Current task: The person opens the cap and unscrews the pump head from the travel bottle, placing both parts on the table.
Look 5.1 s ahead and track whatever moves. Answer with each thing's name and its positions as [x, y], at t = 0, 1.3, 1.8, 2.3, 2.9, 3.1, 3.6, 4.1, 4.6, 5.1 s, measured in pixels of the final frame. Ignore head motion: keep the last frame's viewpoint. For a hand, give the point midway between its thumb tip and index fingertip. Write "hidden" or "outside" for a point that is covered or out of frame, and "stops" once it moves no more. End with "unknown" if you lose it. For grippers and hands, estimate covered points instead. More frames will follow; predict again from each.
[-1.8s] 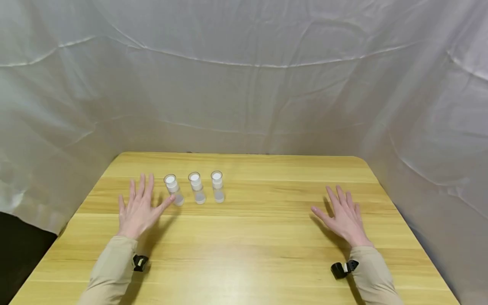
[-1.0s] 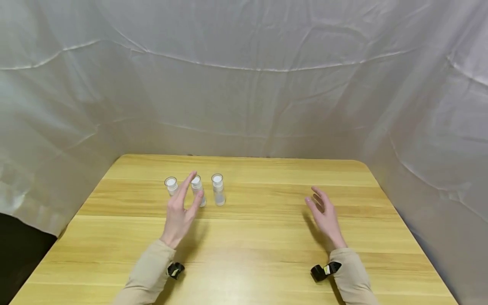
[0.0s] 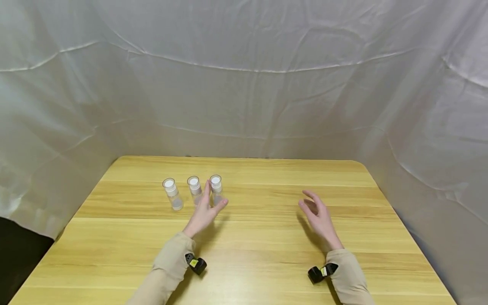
clear travel bottle: [217, 197] [230, 207] [251, 223] [258, 230] stops
clear plastic cap: [216, 181] [229, 192] [251, 209] [259, 215] [260, 216] [260, 216] [266, 205] [295, 193] [310, 199] [312, 200]
white pump head: [216, 185] [229, 196] [251, 212] [258, 218] stops
left hand: [218, 190] [235, 205] [256, 223] [264, 229] stops
right hand: [303, 196] [298, 200] [279, 206] [262, 218] [260, 219] [259, 219] [265, 210] [291, 195] [310, 199] [314, 200]

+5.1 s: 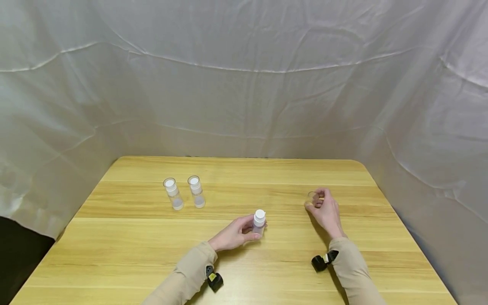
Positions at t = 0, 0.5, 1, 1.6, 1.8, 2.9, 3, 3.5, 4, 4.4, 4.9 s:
right hand: [314, 199] [314, 198] [314, 197] [300, 192] [287, 199] [257, 219] stops

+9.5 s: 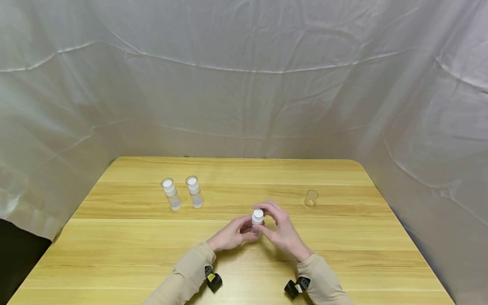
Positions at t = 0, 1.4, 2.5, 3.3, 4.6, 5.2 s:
clear travel bottle: [256, 231] [256, 228] [257, 227] [257, 227] [249, 204] [246, 190]
white pump head: [258, 217] [260, 211] [285, 195] stops
left hand: [264, 228] [263, 228] [264, 228] [264, 229] [254, 204] [251, 189]
right hand: [255, 218] [260, 209] [284, 197] [285, 193] [285, 201] [283, 204]

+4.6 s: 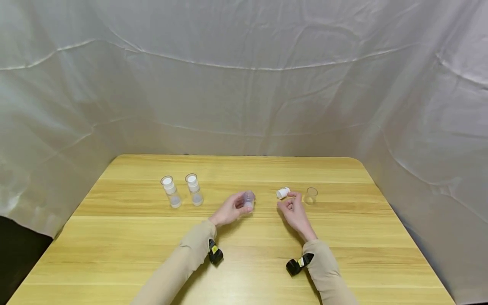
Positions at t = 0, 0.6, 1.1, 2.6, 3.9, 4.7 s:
clear travel bottle: [249, 202] [246, 188] stops
left hand: [254, 201] [251, 187] [251, 185] [208, 177] [199, 190] [207, 195]

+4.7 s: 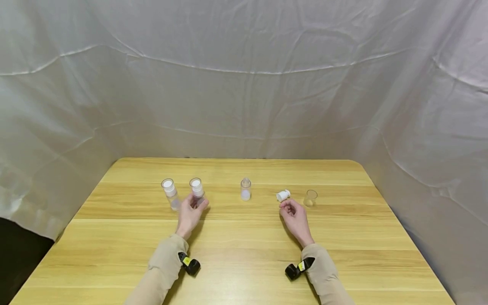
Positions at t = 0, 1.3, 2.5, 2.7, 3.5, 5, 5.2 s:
clear travel bottle with white pump: [197, 195] [249, 221] stops
clear plastic cap: [196, 185] [250, 211] [250, 212] [250, 211] [274, 197] [315, 208] [315, 208]
left hand: [207, 198] [257, 224] stops
right hand: [282, 209] [257, 212] [249, 215] [249, 215] [273, 200] [314, 209] [315, 208]

